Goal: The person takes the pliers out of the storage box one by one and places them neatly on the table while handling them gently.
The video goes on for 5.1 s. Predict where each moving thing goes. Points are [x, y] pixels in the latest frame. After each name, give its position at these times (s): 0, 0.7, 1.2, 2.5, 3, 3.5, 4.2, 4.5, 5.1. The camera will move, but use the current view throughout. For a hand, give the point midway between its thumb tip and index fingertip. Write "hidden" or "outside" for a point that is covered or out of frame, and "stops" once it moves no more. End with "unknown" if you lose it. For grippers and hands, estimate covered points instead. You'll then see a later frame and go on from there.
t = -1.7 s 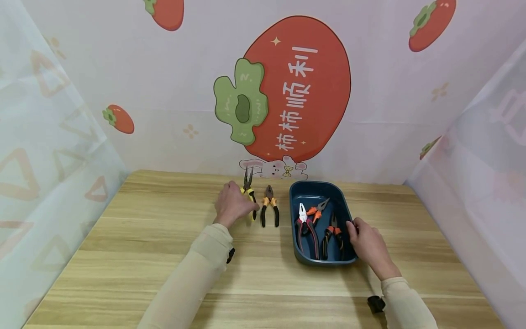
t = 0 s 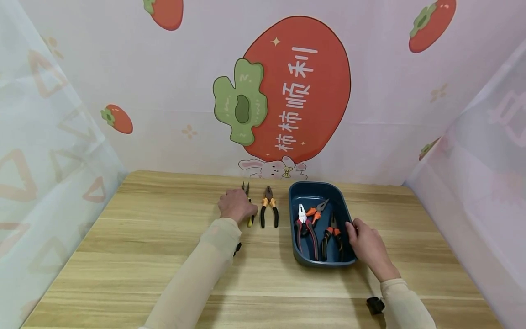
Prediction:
left hand: [243, 208] [243, 208] [241, 206] [247, 198] [262, 193] [282, 192] [306, 201] [312, 210] [319, 218]

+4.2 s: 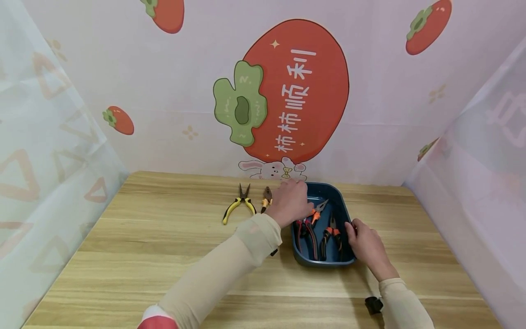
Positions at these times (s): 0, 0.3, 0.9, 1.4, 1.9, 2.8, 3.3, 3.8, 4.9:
red and black combination pliers: [305, 228] [305, 228] [305, 228] [305, 228] [314, 239] [315, 233] [316, 230] [317, 226] [319, 223]
left hand: [305, 201] [311, 210] [318, 218] [316, 222] [317, 226] [320, 234] [318, 223] [319, 226] [321, 238]

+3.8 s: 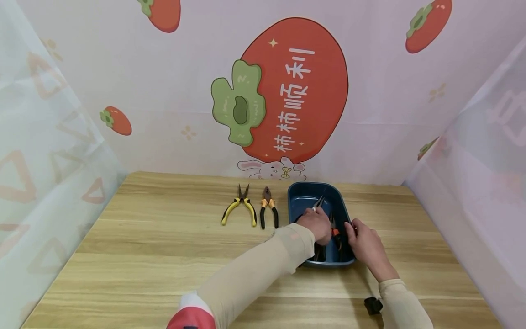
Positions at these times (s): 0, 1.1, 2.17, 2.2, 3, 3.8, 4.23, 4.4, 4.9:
red and black combination pliers: [316, 228] [317, 226] [321, 214] [320, 214] [324, 207] [309, 195] [292, 191] [286, 189] [266, 184]
left hand: [319, 226] [321, 238] [325, 227] [324, 226] [323, 208] [308, 198] [292, 193] [287, 191] [266, 185]

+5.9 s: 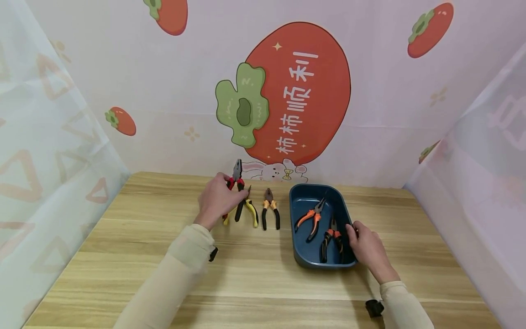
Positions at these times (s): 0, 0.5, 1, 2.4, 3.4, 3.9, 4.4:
red and black combination pliers: [234, 186] [219, 190] [211, 193] [210, 197] stops
left hand: [235, 187] [218, 190] [208, 195] [205, 203] stops

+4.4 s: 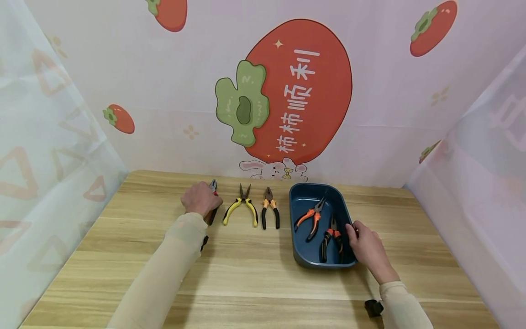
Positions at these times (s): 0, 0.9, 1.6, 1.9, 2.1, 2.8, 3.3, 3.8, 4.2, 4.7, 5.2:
left hand: [207, 203] [207, 203] [223, 189] [233, 188] [239, 188] [258, 188] [270, 194] [286, 197] [293, 201] [300, 208] [311, 210]

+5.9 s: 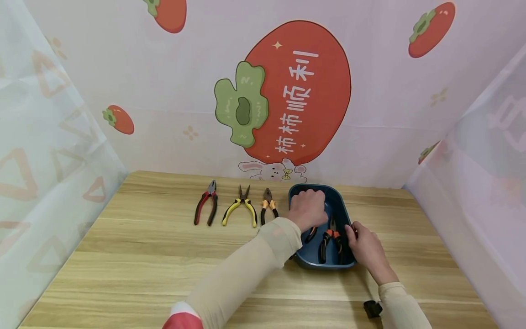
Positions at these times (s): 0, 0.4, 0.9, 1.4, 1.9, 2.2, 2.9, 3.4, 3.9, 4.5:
orange and black needle-nose pliers: [312, 228] hidden hidden hidden [313, 215] stops
left hand: [319, 214] [323, 216] [325, 216] [322, 215] [317, 222] [318, 219] [322, 218] [320, 220] [320, 219] [317, 225]

